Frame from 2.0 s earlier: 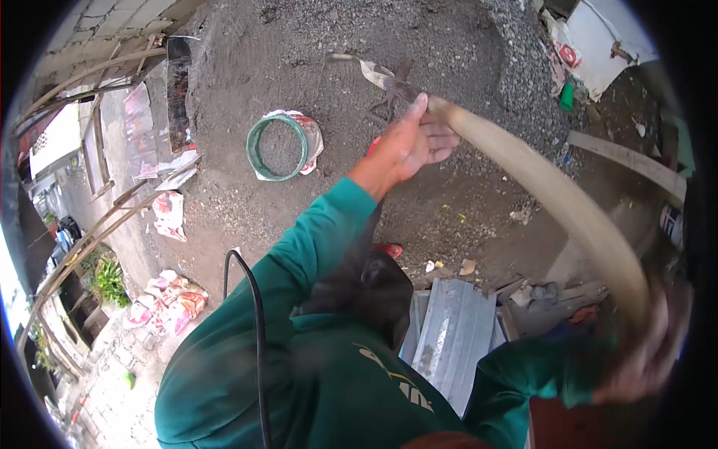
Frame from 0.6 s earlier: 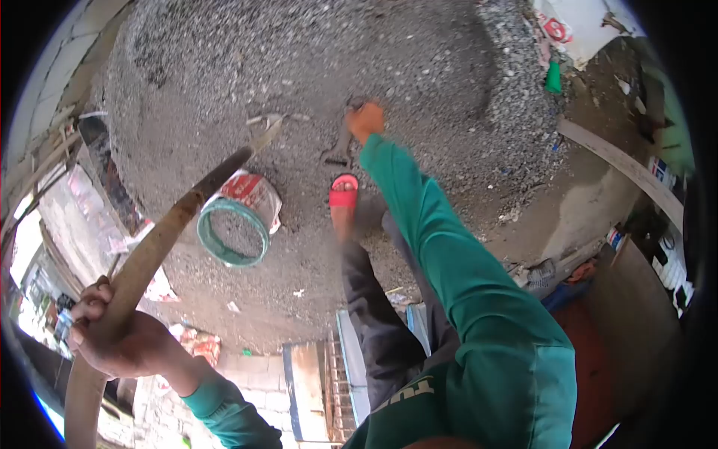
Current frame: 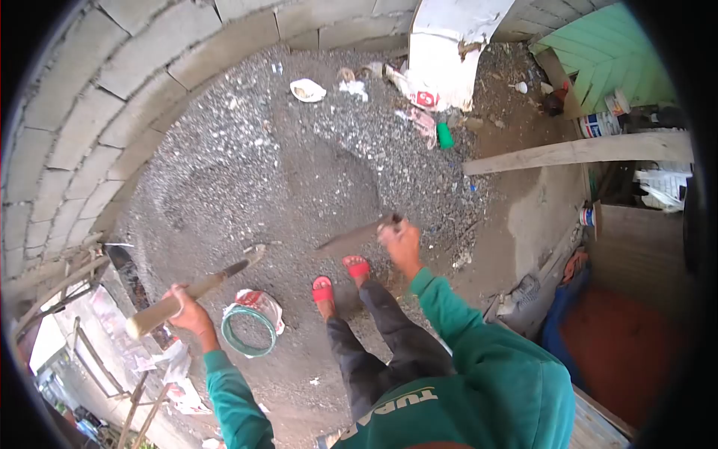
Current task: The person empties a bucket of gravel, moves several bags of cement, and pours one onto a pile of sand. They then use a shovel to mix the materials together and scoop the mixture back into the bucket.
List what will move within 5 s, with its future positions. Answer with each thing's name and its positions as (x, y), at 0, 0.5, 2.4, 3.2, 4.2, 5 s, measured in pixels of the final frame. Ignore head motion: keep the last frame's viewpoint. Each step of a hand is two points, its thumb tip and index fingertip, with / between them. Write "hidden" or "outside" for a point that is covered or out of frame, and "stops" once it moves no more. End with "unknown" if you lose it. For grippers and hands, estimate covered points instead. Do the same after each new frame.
left hand: (178, 285)/(181, 288) (266, 359)/(261, 356) outside outside (426, 440)/(425, 434) (432, 445)/(429, 439)
right hand: (382, 227)/(386, 222) (437, 105)/(435, 90) (284, 349)/(282, 346) (290, 397)/(293, 392) (324, 385)/(318, 373) (362, 399)/(357, 386)

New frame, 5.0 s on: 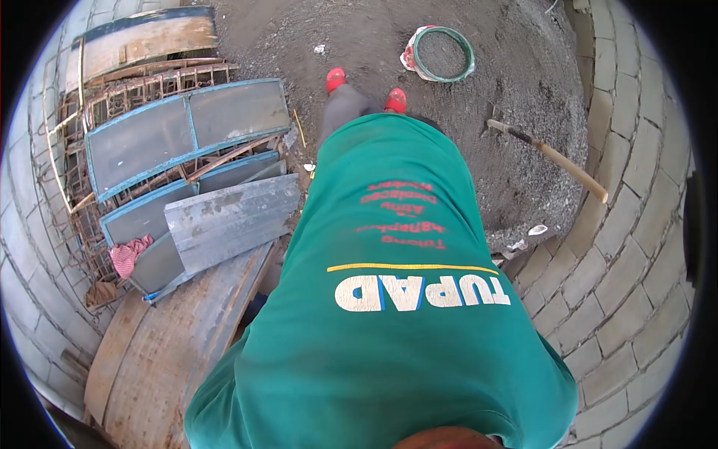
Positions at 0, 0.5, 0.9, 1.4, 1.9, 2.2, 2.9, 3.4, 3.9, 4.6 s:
green bottomless bucket: (442, 54) (442, 54) (442, 54) (442, 54) (442, 54) (442, 54) (434, 59) (436, 58) (453, 31) (439, 8)
red and white striped cement sack: (409, 57) (409, 57) (409, 57) (409, 57) (409, 57) (409, 57) (409, 57) (409, 57) (409, 57) (404, 87)
left hand: (328, 233)/(320, 223) (319, 235)/(311, 223) (312, 235)/(304, 223) (286, 123)/(284, 118) outside (386, 26)/(378, 26) (415, 43)/(407, 41) (414, 35)/(407, 33) outside (441, 18)/(430, 11)
right hand: (450, 208)/(452, 202) (437, 241)/(435, 232) (435, 240)/(430, 230) (491, 91)/(499, 88) (451, 63)/(452, 69) (460, 81)/(460, 88) (457, 74)/(462, 80) (466, 74)/(468, 75) (508, 43)/(505, 50) (446, 75)/(457, 80)

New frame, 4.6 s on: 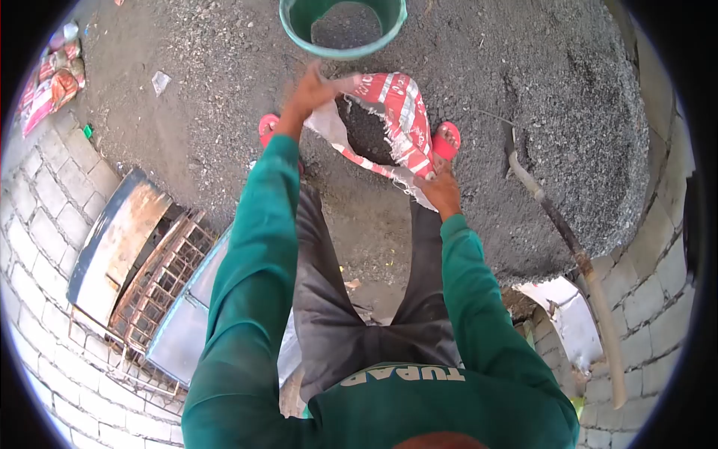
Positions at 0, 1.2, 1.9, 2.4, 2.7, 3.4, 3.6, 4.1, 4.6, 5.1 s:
red and white striped cement sack: (381, 126) (402, 145) (322, 198) (117, 215) (95, 222) (50, 174) (43, 156) hidden hidden hidden
left hand: (348, 77)/(323, 62) (350, 164)/(356, 167) (196, 308)/(194, 309) (79, 353)/(84, 362) (76, 358)/(78, 364) (33, 280)/(32, 282) (24, 252)/(24, 254) unknown
right hand: (417, 174)/(441, 159) (420, 209)/(420, 204) (283, 360)/(288, 348) (76, 341)/(86, 331) (42, 284)/(48, 272) unknown

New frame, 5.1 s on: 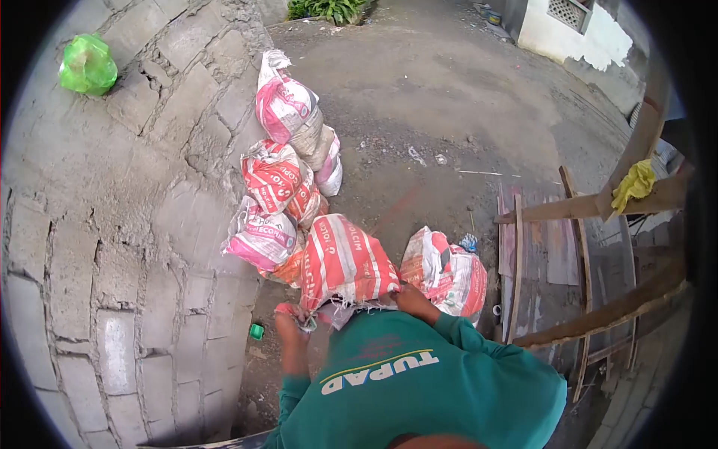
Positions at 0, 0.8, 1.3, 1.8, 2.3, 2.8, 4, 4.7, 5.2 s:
red and white striped cement sack: (344, 266) (308, 166) (239, 102) (262, 138) (269, 149) (285, 135) hidden hidden hidden
left hand: (279, 304)/(293, 313) (276, 179)/(281, 178) (216, 104)/(217, 104) (258, 155)/(248, 153) (261, 155)/(247, 164) (316, 142)/(309, 135) (376, 148)/(377, 146) (596, 180)/(599, 170) (616, 173)/(614, 171)
right hand: (390, 296)/(392, 293) (337, 189)/(335, 192) (241, 115)/(241, 114) (249, 148)/(255, 151) (356, 183)/(362, 185) (422, 285)/(424, 288) (401, 246)/(400, 250) (357, 251)/(356, 254) (407, 249)/(408, 253)

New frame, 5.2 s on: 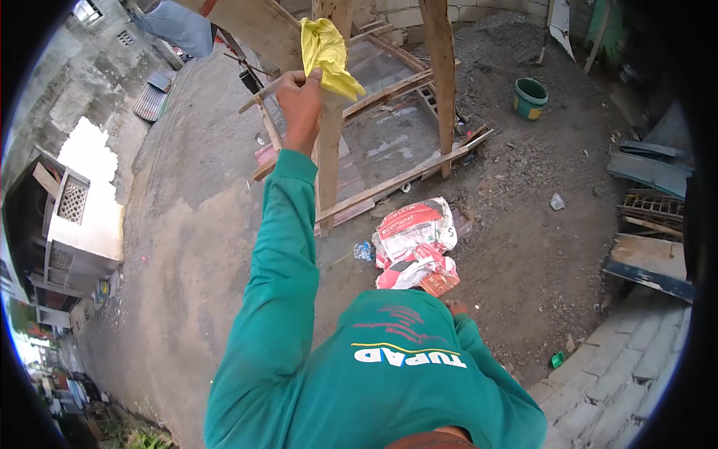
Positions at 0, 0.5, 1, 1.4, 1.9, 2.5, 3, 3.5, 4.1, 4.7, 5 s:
orange, red and white cement sack: (418, 273) (418, 273) (418, 273) (418, 273) (418, 273) (418, 273) (418, 273) (421, 280) (423, 279) (479, 258) (517, 229)
yellow cloth: (328, 56) (346, 184) (337, 210) (375, 138) (341, 17) (344, 42) stops
left hand: (317, 70)/(311, 76) (331, 214)/(321, 212) (309, 220)/(313, 213) (310, 236)/(311, 238) (318, 335)/(321, 337) (313, 297)/(315, 299) (346, 288)/(342, 288) (410, 281)/(406, 275) (433, 287)/(431, 286) (513, 259)/(509, 260) (571, 244)/(570, 245)
right hand: (443, 307)/(444, 304) (351, 164)/(342, 163) (361, 180)/(338, 177) (393, 100)/(365, 87) outside (348, 123)/(357, 102) (441, 309)/(448, 309) (448, 325)/(451, 330) (450, 328)/(452, 332) (511, 272)/(514, 271) (560, 250)/(565, 246)

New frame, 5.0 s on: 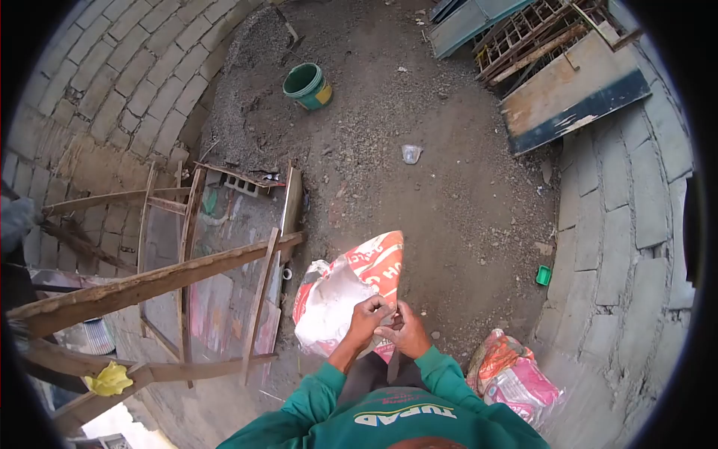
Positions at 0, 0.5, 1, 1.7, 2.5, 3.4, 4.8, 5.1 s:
green bottomless bucket: (306, 86) (306, 86) (306, 86) (306, 86) (306, 86) (326, 60) (314, 42) outside
orange, red and white cement sack: (353, 292) (388, 223) (357, 131) (284, 67) (277, 96) (297, 99) (291, 53) (315, 19)
left hand: (390, 307)/(389, 312) (373, 224)/(357, 221) (332, 156)/(334, 163) (246, 53)/(244, 56) (254, 85)/(254, 90) (291, 89)/(287, 91) (301, 39)/(300, 39) (316, 11)/(315, 12)
right hand: (379, 329)/(392, 304) (403, 189)/(401, 181) (358, 52)/(357, 57) (324, 45)/(326, 47) (294, 76)/(296, 77) (333, 32)/(334, 38) (310, 29)/(310, 32) outside

